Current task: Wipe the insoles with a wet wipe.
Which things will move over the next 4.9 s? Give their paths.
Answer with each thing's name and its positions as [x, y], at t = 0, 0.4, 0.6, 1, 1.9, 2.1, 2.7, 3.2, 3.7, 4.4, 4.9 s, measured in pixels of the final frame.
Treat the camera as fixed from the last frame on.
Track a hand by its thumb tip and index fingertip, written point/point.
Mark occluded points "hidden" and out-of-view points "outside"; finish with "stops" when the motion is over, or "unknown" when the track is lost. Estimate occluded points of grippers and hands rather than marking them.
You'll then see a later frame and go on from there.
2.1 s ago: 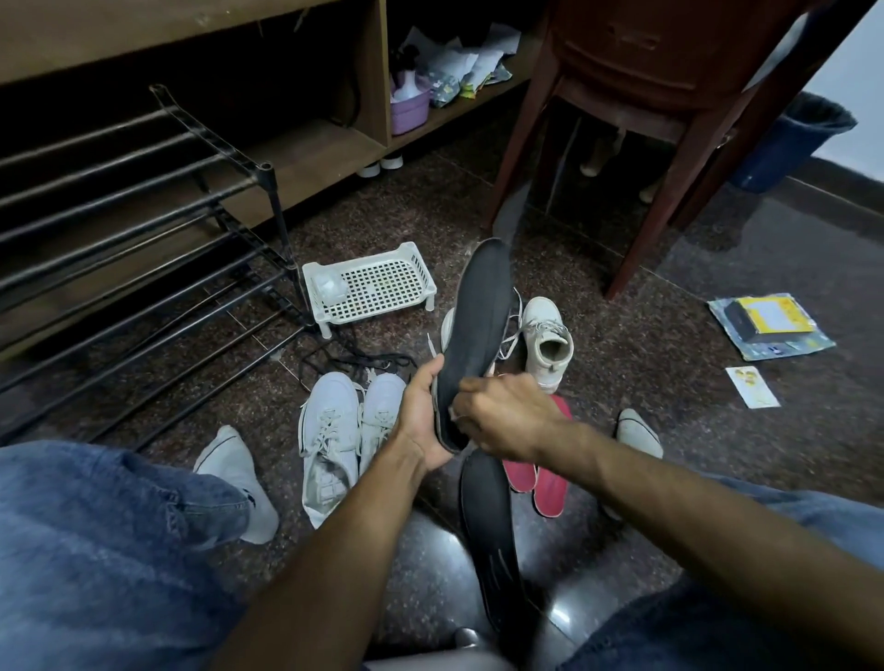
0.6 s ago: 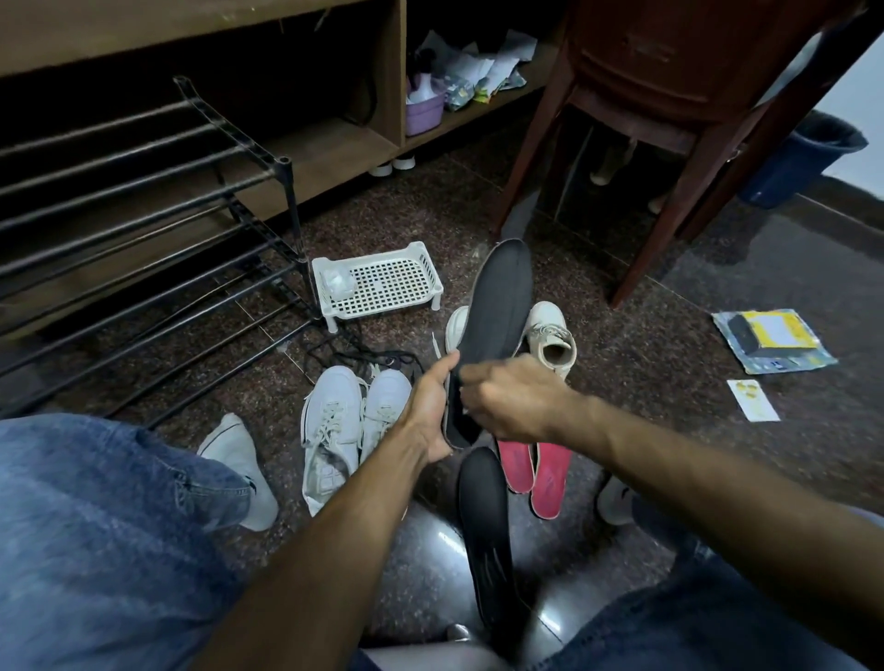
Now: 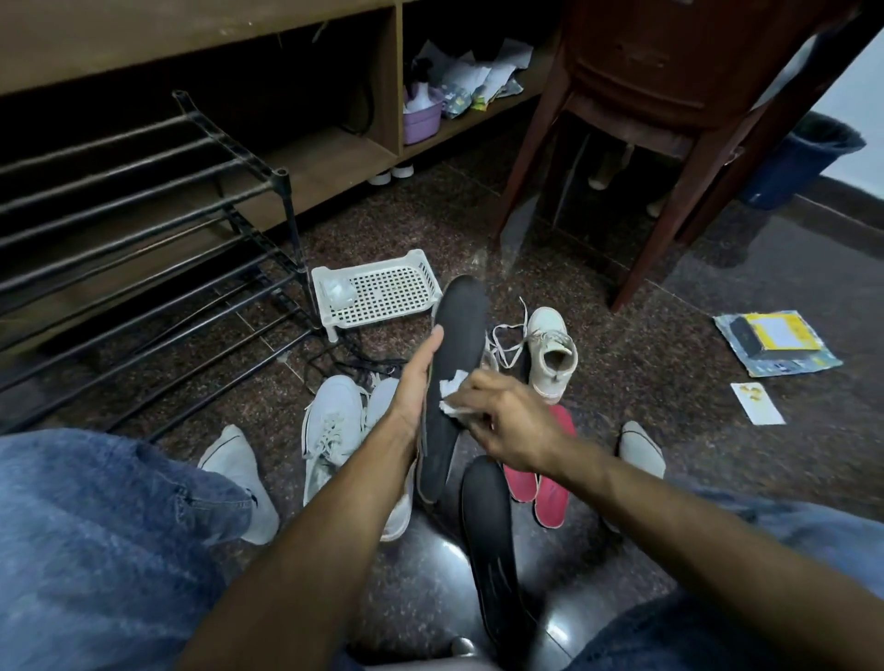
black insole: [450, 380] [463, 408] [454, 412] [459, 376] [447, 375] [433, 365] [442, 371] [443, 365] [447, 377] [427, 356] [431, 355]
white wet wipe: [453, 393] [491, 307] [454, 370] [451, 410] [454, 361] [435, 397] [431, 410] [442, 389] [446, 369] [423, 414] [439, 375]
left hand: [450, 330]/[486, 351] [464, 354]/[515, 381] [456, 350]/[501, 388] [441, 343]/[480, 353] [423, 336]/[463, 331] [407, 332]/[460, 333] [418, 342]/[470, 347] [421, 339]/[465, 338] [420, 339]/[462, 338] [405, 324]/[450, 328] [402, 326]/[449, 328]
right hand: [466, 417]/[449, 410] [500, 311]/[494, 305] [463, 378]/[453, 374] [465, 434]/[469, 437] [452, 355]/[451, 357] [445, 402]/[437, 403] [448, 424]/[455, 428] [462, 391]/[471, 404] [461, 369]/[469, 374] [439, 421]/[452, 429] [447, 381]/[449, 384]

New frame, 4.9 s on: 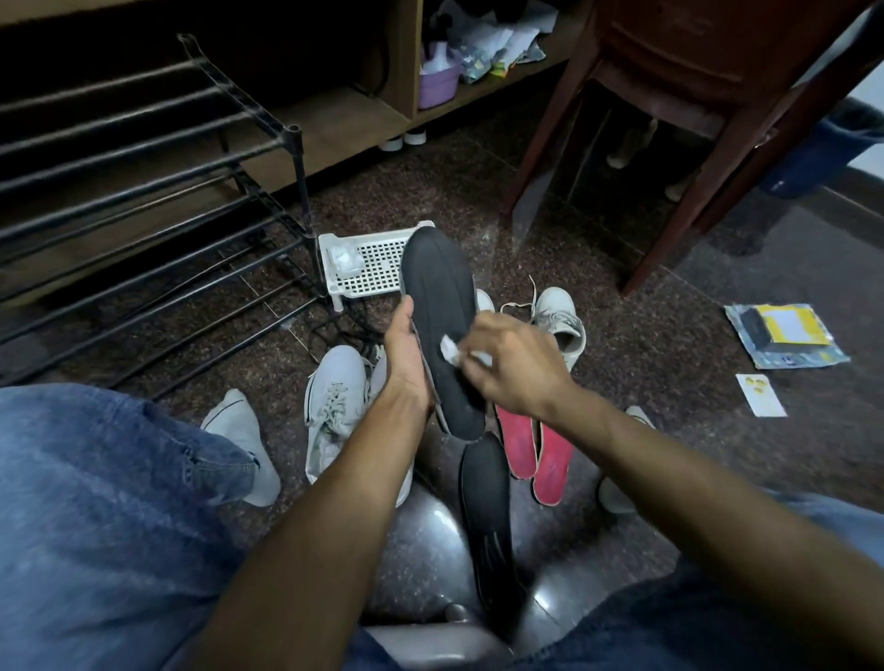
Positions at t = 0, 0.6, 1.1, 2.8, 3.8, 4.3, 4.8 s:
black insole: [443, 329] [444, 340] [443, 315] [445, 441] [443, 415] [429, 483] [429, 483]
black insole with pale markings: [488, 519] [488, 519] [488, 519] [488, 519] [487, 490] [479, 401] [460, 361]
white wet wipe: [452, 350] [447, 383] [452, 414] [498, 477] [504, 477] [501, 389] [454, 393]
left hand: [415, 298]/[463, 302] [431, 326]/[477, 334] [423, 314]/[472, 322] [433, 460]/[431, 460] [441, 463]/[438, 458] [474, 379]/[509, 409] [444, 346]/[487, 360]
right hand: [460, 356]/[461, 360] [456, 391]/[462, 400] [470, 422]/[479, 427] [501, 478]/[520, 484] [504, 478]/[505, 481] [496, 384]/[503, 385] [473, 393]/[449, 379]

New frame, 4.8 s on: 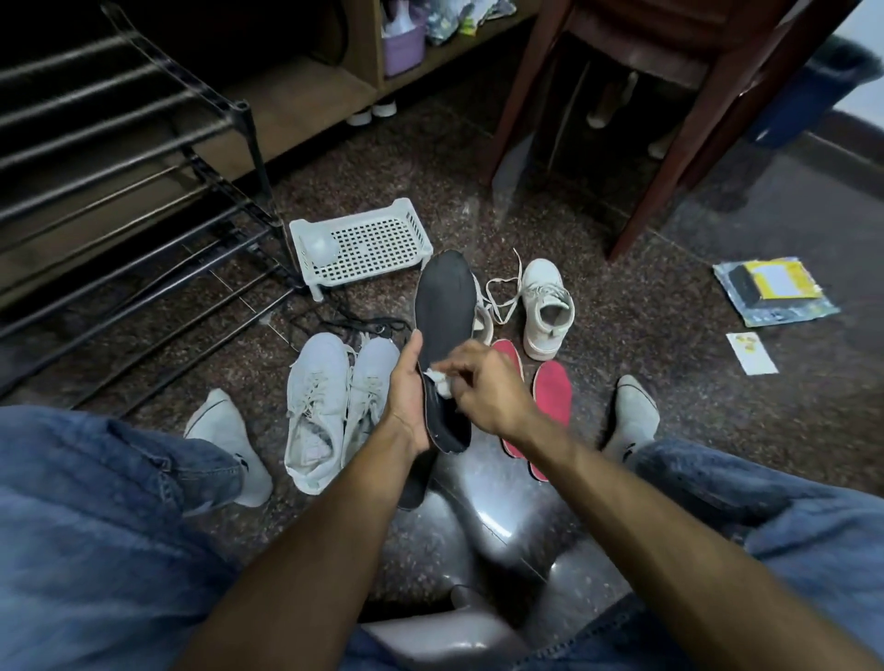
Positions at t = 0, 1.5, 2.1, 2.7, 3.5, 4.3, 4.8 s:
black insole with pale markings: [443, 347] [471, 350] [457, 327] [453, 325] [443, 329] [460, 324] [475, 351]
white wet wipe: [439, 380] [470, 330] [452, 355] [452, 345] [443, 382] [452, 351] [482, 328]
left hand: [425, 332]/[472, 343] [451, 328]/[497, 338] [431, 312]/[492, 335] [427, 313]/[477, 322] [417, 326]/[475, 332] [431, 325]/[484, 332] [460, 335]/[497, 335]
right hand: [459, 379]/[434, 367] [480, 323]/[485, 332] [456, 344]/[457, 357] [447, 351]/[465, 353] [459, 392]/[464, 394] [464, 354]/[475, 358] [480, 328]/[498, 325]

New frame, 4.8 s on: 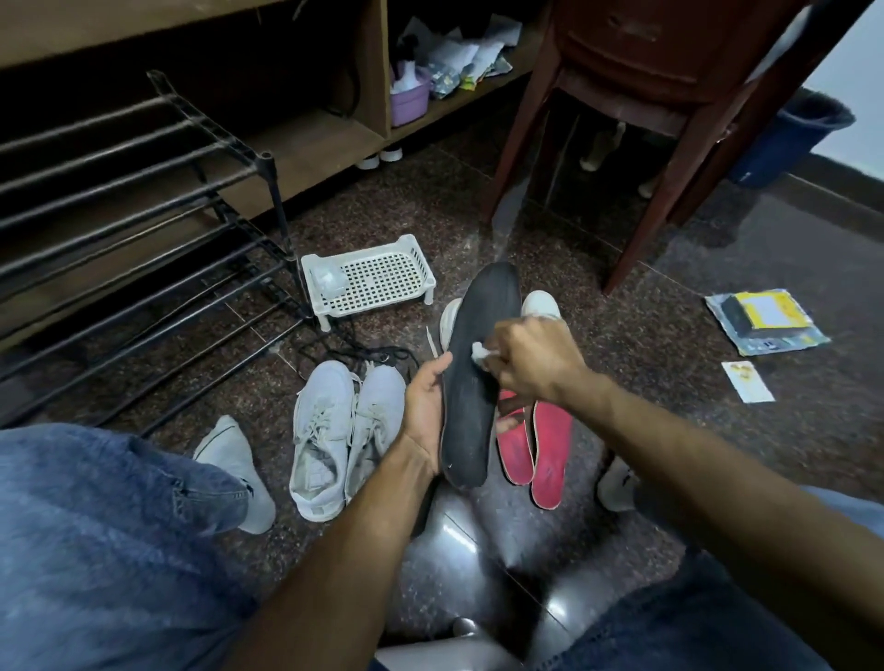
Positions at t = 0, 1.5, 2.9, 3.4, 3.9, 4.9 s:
black insole with pale markings: [474, 374] [433, 387] [457, 343] [440, 317] [439, 319] [454, 330]
white wet wipe: [481, 353] [444, 387] [455, 347] [433, 392] [443, 378] [453, 339]
left hand: [460, 358]/[494, 358] [405, 311]/[457, 316] [442, 336]/[487, 342] [428, 318]/[481, 333] [422, 326]/[479, 335] [438, 333]/[481, 340]
right hand: [479, 353]/[496, 350] [445, 387]/[439, 384] [471, 347]/[469, 347] [449, 397]/[447, 403] [467, 385]/[463, 379] [460, 337]/[462, 335]

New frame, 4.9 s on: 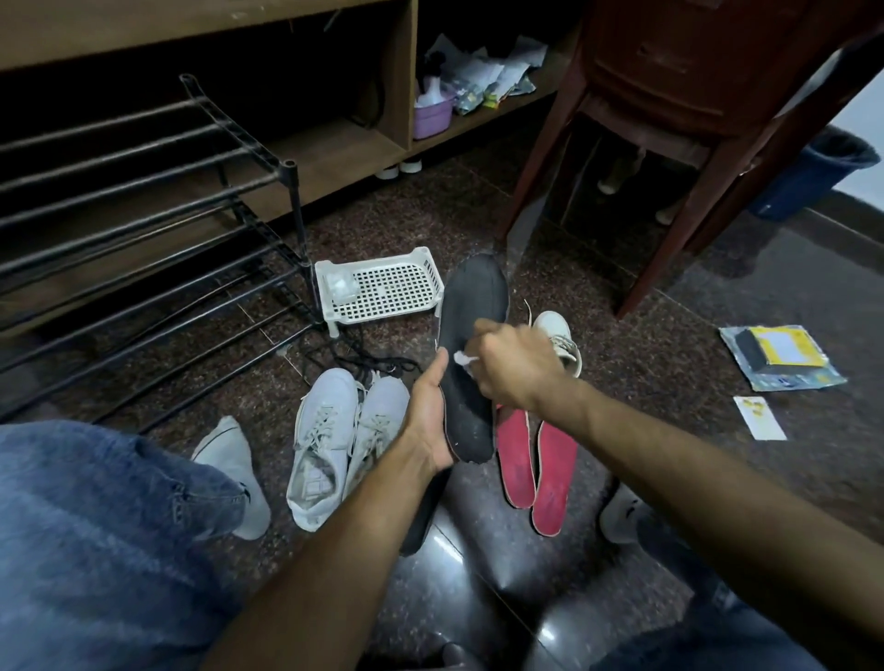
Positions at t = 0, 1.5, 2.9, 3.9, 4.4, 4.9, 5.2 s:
black insole with pale markings: [468, 353] [472, 470] [475, 529] stops
red insole: [515, 450] [523, 413] [474, 391] [489, 390] [516, 409] [501, 410] [499, 412]
white wet wipe: [464, 360] [511, 480] [452, 418] [458, 424] [479, 380] [478, 343] [495, 327]
left hand: [450, 352]/[493, 362] [444, 502]/[440, 492] [421, 348]/[479, 363] [447, 330]/[502, 351] [468, 335]/[516, 349] [478, 340]/[522, 367] [477, 339]/[523, 368]
right hand: [472, 359]/[474, 356] [508, 473]/[511, 484] [460, 423]/[454, 420] [467, 434]/[460, 430] [485, 382]/[482, 382] [477, 347]/[476, 343] [497, 328]/[496, 324]

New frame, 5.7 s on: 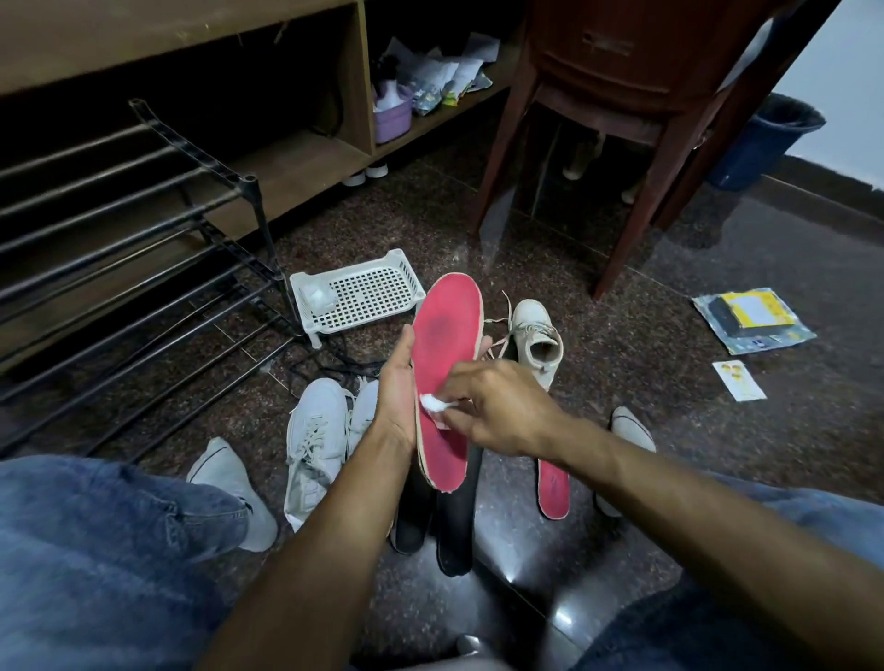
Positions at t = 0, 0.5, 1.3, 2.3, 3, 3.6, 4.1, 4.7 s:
red insole: [445, 378] [444, 382] [427, 350] [448, 341] [434, 341] [453, 343] [461, 372] [449, 348]
white wet wipe: [434, 407] [439, 416] [434, 377] [439, 355] [443, 364] [427, 385] [468, 333] [432, 417]
left hand: [422, 325]/[474, 335] [420, 329]/[468, 340] [409, 333]/[457, 348] [439, 353]/[467, 348] [418, 340]/[454, 338] [426, 347]/[461, 350] [441, 353]/[479, 366] [422, 347]/[465, 362]
right hand: [440, 415]/[439, 413] [446, 425]/[450, 425] [427, 375]/[428, 376] [454, 359]/[453, 347] [441, 356]/[445, 347] [431, 393]/[434, 391] [470, 331]/[481, 343] [440, 425]/[447, 423]

